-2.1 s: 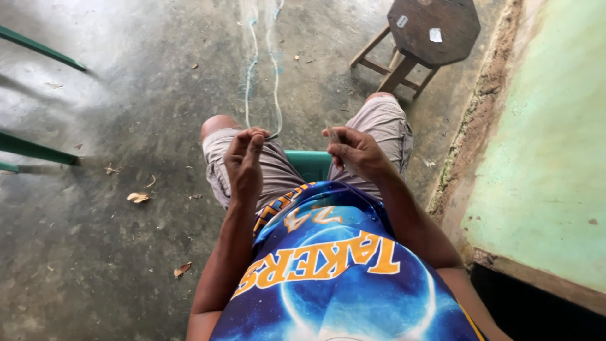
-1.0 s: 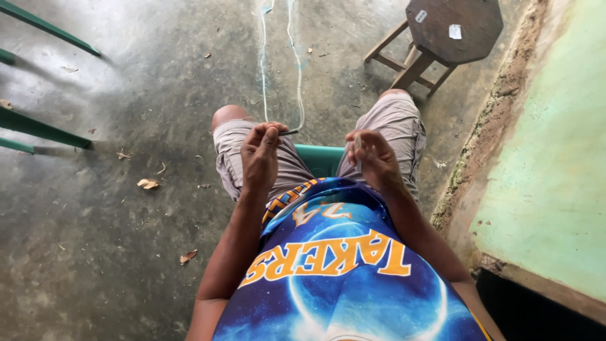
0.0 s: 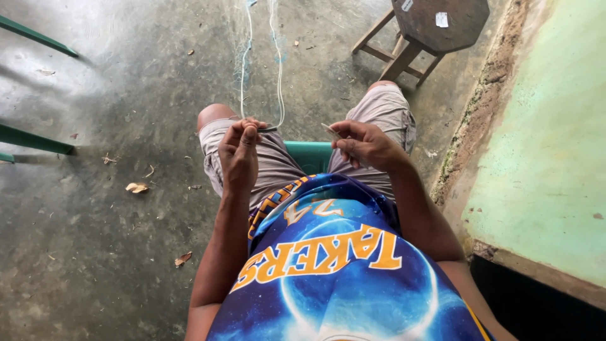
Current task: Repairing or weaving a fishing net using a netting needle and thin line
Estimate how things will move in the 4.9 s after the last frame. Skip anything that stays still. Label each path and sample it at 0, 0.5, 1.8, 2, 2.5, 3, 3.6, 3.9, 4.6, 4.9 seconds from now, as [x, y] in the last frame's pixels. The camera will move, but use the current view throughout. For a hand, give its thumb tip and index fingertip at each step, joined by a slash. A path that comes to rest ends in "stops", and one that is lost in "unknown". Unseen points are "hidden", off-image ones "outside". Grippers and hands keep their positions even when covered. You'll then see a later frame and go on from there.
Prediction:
white netting needle: [333, 133] [337, 153] [323, 155] [324, 154] [319, 160] [321, 160] [344, 139] [383, 124] [285, 177] [288, 144]
fishing net with white edge cords: [262, 71] [261, 74] [260, 75] [262, 75] [261, 75] [258, 74] [254, 68] [250, 68] [256, 57] [264, 49]
left hand: [252, 127]/[253, 127] [251, 128]/[251, 129] [254, 124]/[255, 127] [255, 124]/[255, 127] [255, 122]/[256, 124] [253, 119]/[253, 123] [241, 116]/[242, 118] [241, 125]/[241, 125] [272, 134]/[269, 131] [258, 133]/[262, 131]
right hand: [339, 144]/[332, 131] [335, 147]/[327, 140] [325, 157]/[327, 152] [326, 159]/[328, 153] [324, 163]/[322, 156] [326, 162]/[323, 156] [356, 129]/[351, 125] [383, 129]/[374, 122] [273, 173]/[265, 162] [279, 146]/[270, 159]

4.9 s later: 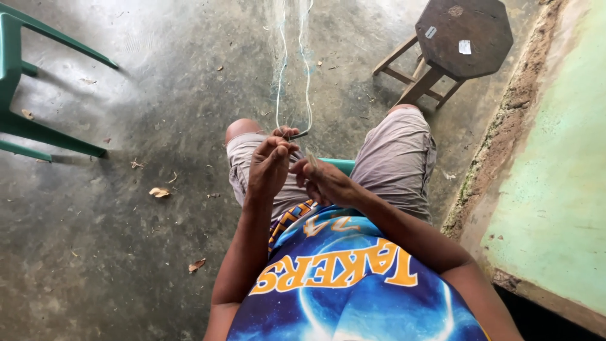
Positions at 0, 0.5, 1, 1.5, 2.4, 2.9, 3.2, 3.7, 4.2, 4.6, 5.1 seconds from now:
white netting needle: [312, 161] [298, 146] [296, 146] [320, 175] [301, 155] [325, 122] [328, 122] [340, 132] [372, 134] [390, 153] [344, 210]
fishing net with white edge cords: [295, 72] [299, 71] [294, 71] [289, 74] [304, 66] [295, 71] [296, 78] [287, 84] [289, 88] [288, 91] [285, 96]
left hand: [284, 149]/[288, 148] [285, 151]/[288, 149] [283, 154]/[287, 152] [292, 154]/[290, 150] [291, 148]/[293, 145] [287, 144]/[289, 143] [285, 142]/[284, 141] [281, 140]/[281, 140] [281, 142]/[280, 142] [283, 149]/[281, 150] [281, 160]/[280, 160]
right hand: [303, 162]/[293, 174] [298, 144]/[299, 166] [298, 147]/[294, 165] [315, 163]/[308, 173] [303, 140]/[299, 149] [324, 112]/[314, 111] [340, 103]/[329, 104] [331, 147]/[332, 139] [362, 142]/[361, 143] [366, 160]/[360, 161] [335, 214]/[327, 212]

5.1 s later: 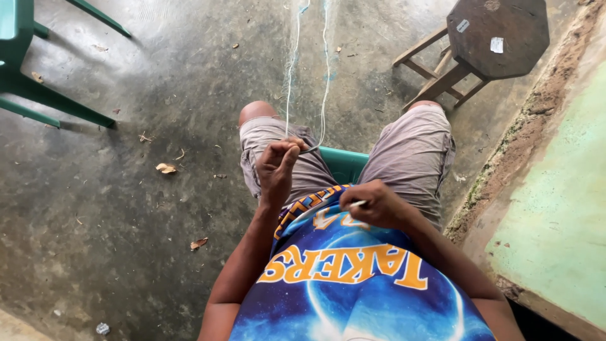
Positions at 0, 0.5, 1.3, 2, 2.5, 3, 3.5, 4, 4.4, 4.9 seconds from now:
white netting needle: [358, 204] [312, 226] [340, 213] [210, 191] [293, 132] [334, 146] [321, 136] [375, 129] [336, 151] [322, 145]
fishing net with white edge cords: [309, 80] [307, 83] [301, 75] [292, 60] [294, 73] [313, 72] [320, 65] [311, 69] [311, 74] [311, 76]
left hand: [298, 147]/[297, 147] [300, 161]/[296, 161] [303, 145]/[281, 134] [299, 154]/[278, 142] [298, 148]/[275, 144] [312, 144]/[289, 137] [320, 144]/[297, 135] [317, 143]/[294, 135] [308, 144]/[287, 136] [311, 148]/[289, 140]
right hand: [348, 207]/[340, 205] [313, 228]/[306, 226] [334, 215]/[328, 219] [225, 156]/[227, 165] [301, 136]/[295, 125] [331, 152]/[335, 142] [326, 144]/[330, 133] [377, 133]/[365, 117] [340, 158]/[334, 149] [327, 154]/[322, 140]

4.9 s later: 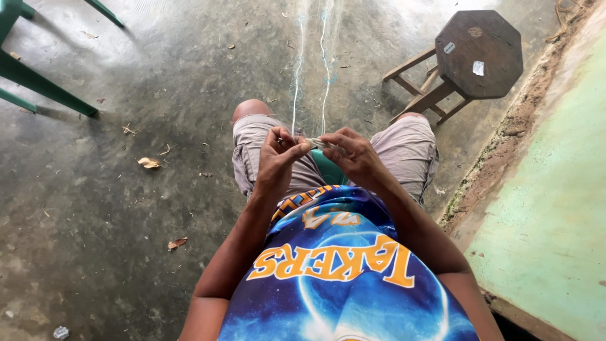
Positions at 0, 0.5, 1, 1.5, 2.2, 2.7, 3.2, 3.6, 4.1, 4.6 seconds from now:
white netting needle: [319, 143] [314, 143] [314, 141] [352, 151] [370, 177] [323, 216] [318, 211] [303, 220] [330, 210] [413, 170]
fishing net with white edge cords: [312, 76] [313, 73] [317, 69] [308, 83] [297, 90] [301, 91] [303, 81] [296, 79] [295, 76] [300, 69]
left hand: [308, 146]/[286, 137] [312, 149]/[289, 140] [314, 145]/[297, 143] [305, 149]/[284, 143] [297, 153]/[276, 148] [291, 148]/[276, 138] [299, 129]/[299, 130] [296, 126]/[295, 128] [294, 124]/[296, 125] [302, 131]/[291, 107]
right hand: [323, 152]/[319, 139] [317, 147]/[318, 136] [309, 142]/[311, 132] [341, 154]/[337, 149] [347, 184]/[340, 183] [323, 217]/[315, 216] [317, 212]/[306, 210] [303, 223]/[296, 220] [317, 214]/[312, 216] [379, 176]/[373, 178]

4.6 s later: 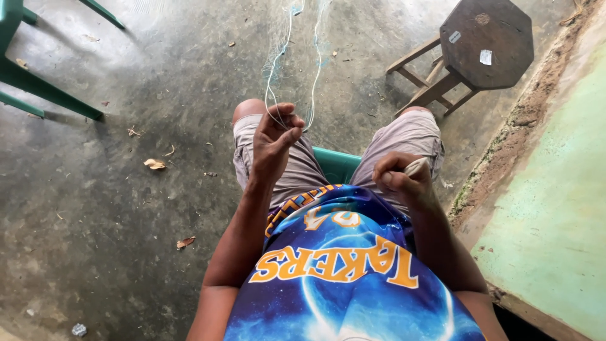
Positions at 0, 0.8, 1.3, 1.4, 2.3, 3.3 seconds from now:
white netting needle: [415, 168] [366, 146] [331, 138] [332, 137] [340, 126] [340, 126]
fishing net with white edge cords: [296, 66] [298, 61] [340, 58] [343, 53] [364, 29] outside
left hand: [301, 130]/[290, 106] [287, 136]/[270, 112] [336, 130]/[320, 106] [335, 125]/[319, 103] [359, 112]/[345, 97] [333, 102]/[324, 93]
right hand: [380, 175]/[374, 177] [366, 130]/[362, 126] [345, 146]/[346, 142] [339, 159]/[339, 161] [561, 128]/[519, 132] [431, 53]/[454, 34]

